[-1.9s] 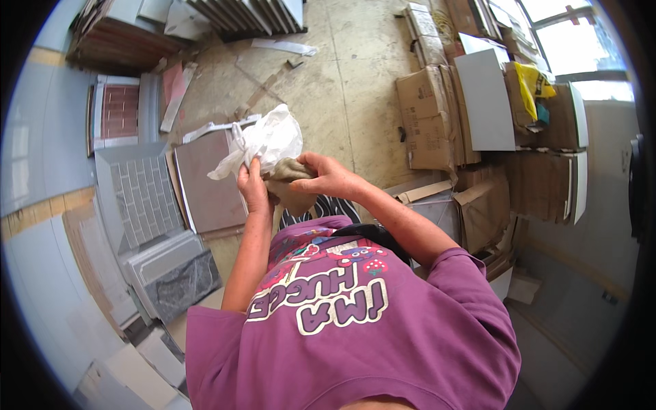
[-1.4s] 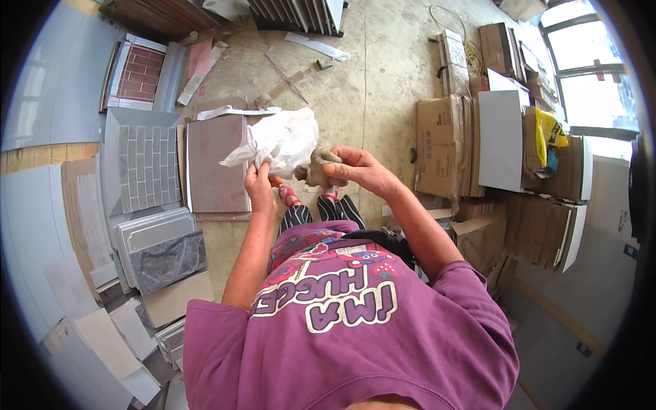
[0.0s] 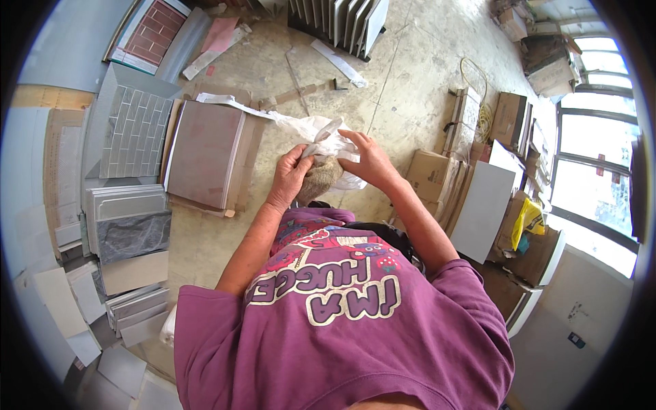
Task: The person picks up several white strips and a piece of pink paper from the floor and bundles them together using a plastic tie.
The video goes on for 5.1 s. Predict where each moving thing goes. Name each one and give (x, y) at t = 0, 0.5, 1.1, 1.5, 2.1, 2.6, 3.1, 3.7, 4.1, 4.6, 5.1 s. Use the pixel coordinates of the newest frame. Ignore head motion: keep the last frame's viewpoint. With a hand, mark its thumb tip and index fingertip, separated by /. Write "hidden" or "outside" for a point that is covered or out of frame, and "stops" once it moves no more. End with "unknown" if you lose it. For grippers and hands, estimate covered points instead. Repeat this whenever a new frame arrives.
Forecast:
white plastic bag: (326, 143) (331, 126) (370, 25) (375, 2) (375, 6) outside outside (372, 8) outside stops
olive-brown rag: (322, 177) (304, 138) (297, 116) (324, 110) (335, 108) (334, 102) (335, 105) (335, 109) stops
left hand: (312, 157)/(318, 153) (296, 118)/(297, 110) (309, 111)/(297, 113) (328, 104)/(318, 103) (337, 102)/(328, 103) (340, 98)/(331, 99) (338, 98)/(331, 101) (337, 103)/(329, 104) (338, 104)/(330, 108) stops
right hand: (342, 162)/(343, 134) (350, 115)/(348, 108) (389, 21)/(389, 21) outside (382, 9)/(387, 4) outside outside (372, 15)/(381, 10) outside (368, 0)/(375, 6) outside/(390, 4)

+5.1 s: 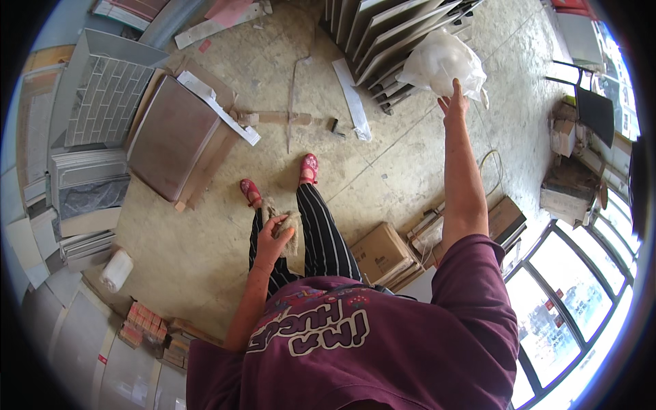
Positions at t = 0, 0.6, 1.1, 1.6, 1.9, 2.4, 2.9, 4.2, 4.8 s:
white plastic bag: (444, 64) (437, 61) (438, 63) (434, 59) (437, 63) (438, 67) (429, 69) (427, 78) (427, 78)
olive-brown rag: (288, 228) (285, 229) (288, 228) (286, 226) (289, 226) (290, 226) (291, 223) (289, 210) (275, 198)
left hand: (290, 228)/(286, 217) (289, 229)/(284, 219) (291, 226)/(286, 216) (290, 226)/(286, 215) (292, 225)/(287, 215) (293, 223)/(288, 212) (293, 224)/(289, 214) (295, 213)/(291, 204) (285, 201)/(283, 190)
right hand: (454, 78)/(456, 87) (426, 71)/(435, 72) (430, 73)/(437, 74) (419, 65)/(424, 65) (428, 74)/(430, 76) (444, 87)/(445, 94) (417, 64)/(443, 65) (364, 141)/(365, 136) (341, 155)/(346, 150)

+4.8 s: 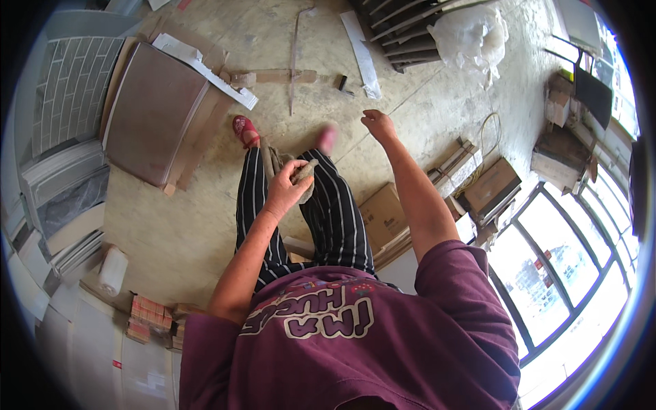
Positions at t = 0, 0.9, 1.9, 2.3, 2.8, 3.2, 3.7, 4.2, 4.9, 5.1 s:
olive-brown rag: (299, 176) (345, 170) hidden hidden hidden (326, 170) hidden hidden (330, 171) (332, 171)
small black block: (343, 84) (343, 84) (248, 72) (186, 111) stops
bunch of white and cardboard strips: (206, 70) (206, 70) (206, 70) (206, 70) (226, 69) (278, 49) (275, 50) (276, 49) (351, 52) (353, 53)
long plastic strap: (293, 61) (293, 61) (293, 61) (293, 61) (293, 61) (293, 61) (290, 43) (285, 42) hidden hidden
left hand: (312, 179)/(308, 165) (374, 226)/(383, 221) (367, 218)/(365, 215) (365, 221)/(365, 219) (357, 229)/(359, 226) (351, 235)/(354, 232) (353, 231)/(357, 228) (353, 229)/(358, 226) (352, 228)/(357, 226) (356, 225)/(362, 223)
right hand: (362, 119)/(366, 112) (344, 98)/(348, 92) (244, 94)/(236, 89) (228, 97)/(223, 77) (256, 82)/(255, 66) (287, 66)/(296, 56) (285, 62)/(293, 59) (285, 61)/(290, 59) (359, 69)/(375, 61) (356, 70)/(370, 69)

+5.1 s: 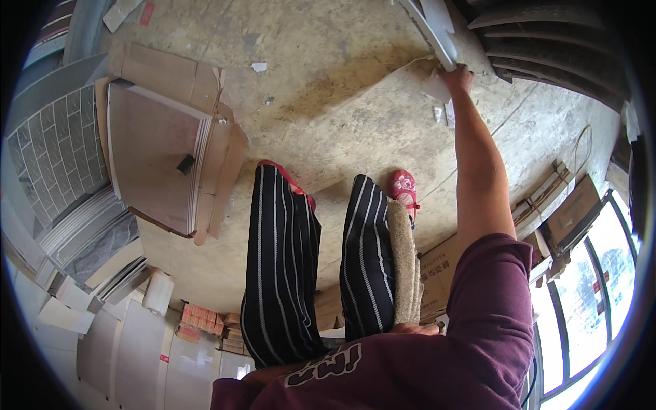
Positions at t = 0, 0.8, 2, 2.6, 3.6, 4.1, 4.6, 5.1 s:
olive-brown rag: (405, 261) (411, 334) hidden hidden hidden hidden outside outside
bunch of white and cardboard strips: (436, 46) (436, 79) hidden hidden hidden hidden hidden hidden
left hand: (424, 360)/(432, 348) (434, 409)/(447, 394) unknown
right hand: (436, 70)/(456, 68) (462, 193)/(474, 177) unknown

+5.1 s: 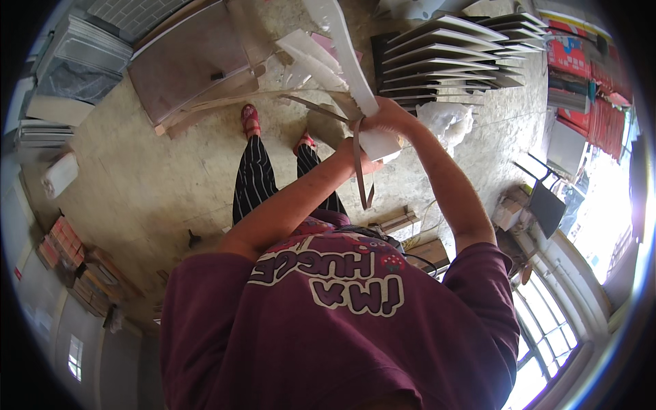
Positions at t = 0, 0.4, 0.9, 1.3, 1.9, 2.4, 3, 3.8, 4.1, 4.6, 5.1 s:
olive-brown rag: (325, 125) (328, 131) (328, 157) hidden hidden hidden (321, 82) (310, 84) (305, 84) (298, 85) (291, 93)
bunch of white and cardboard strips: (357, 87) (347, 91) (407, 84) (440, 97) (466, 112) (434, 48) (359, 40) (364, 67) (357, 72) (354, 66) (351, 63)
long plastic strap: (359, 164) (366, 170) (395, 168) (449, 203) (426, 213) (432, 168) (451, 181) (461, 134) (465, 129) (406, 105) (451, 155)
left hand: (378, 158)/(381, 148) (384, 161)/(390, 150) (336, 133)/(344, 142) (306, 79)/(325, 89) (312, 63)/(308, 62) (334, 80)/(324, 69) (352, 77)/(341, 67) (354, 79)/(352, 78) (344, 67)/(344, 75) (343, 58)/(337, 58) (346, 59)/(338, 60)
right hand: (360, 126)/(361, 112) (363, 131)/(362, 113) (401, 122)/(398, 107) (437, 165)/(428, 137) (456, 145)/(454, 130) (428, 57)/(425, 61) (360, 78)/(374, 81) (359, 105)/(358, 101) (357, 115)/(353, 110) (363, 96)/(368, 94) (374, 77)/(375, 55)

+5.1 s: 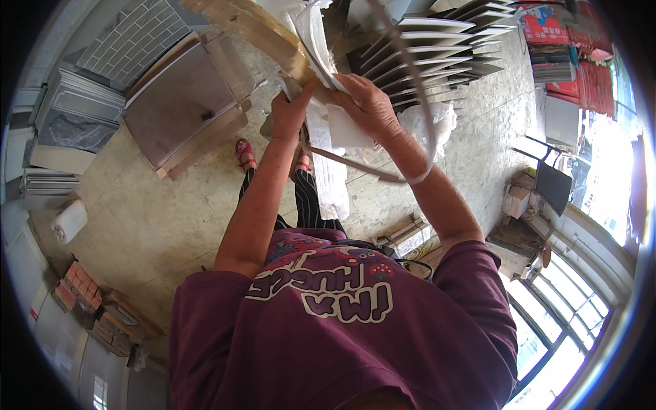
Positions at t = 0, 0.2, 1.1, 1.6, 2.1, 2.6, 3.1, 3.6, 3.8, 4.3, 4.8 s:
olive-brown rag: (269, 125) hidden hidden hidden hidden hidden hidden hidden hidden (182, 153) hidden
bunch of white and cardboard strips: (316, 87) (316, 87) (324, 92) (274, 82) (181, 114) (176, 128) (175, 128) (176, 125) (175, 119) (202, 122) (223, 105)
long plastic strap: (428, 154) (409, 128) (409, 95) (440, 176) (398, 161) (379, 178) (376, 161) (364, 168) (361, 139) hidden hidden
left hand: (311, 84)/(306, 86) (307, 83)/(304, 85) (316, 86)/(316, 86) (279, 84)/(266, 80) (176, 109)/(172, 113) (165, 122)/(163, 127) (165, 125)/(163, 128) (169, 118)/(165, 122) (169, 113)/(164, 118) (185, 121)/(189, 121) (202, 121)/(206, 113)
right hand: (337, 96)/(335, 75) (337, 100)/(331, 91) (317, 121)/(325, 113) (346, 90)/(342, 84) (400, 94)/(392, 92) (393, 120)/(390, 119) (395, 122)/(393, 121) (375, 133)/(375, 134) (366, 113)/(367, 111) (339, 110)/(338, 109) (317, 134)/(317, 131)

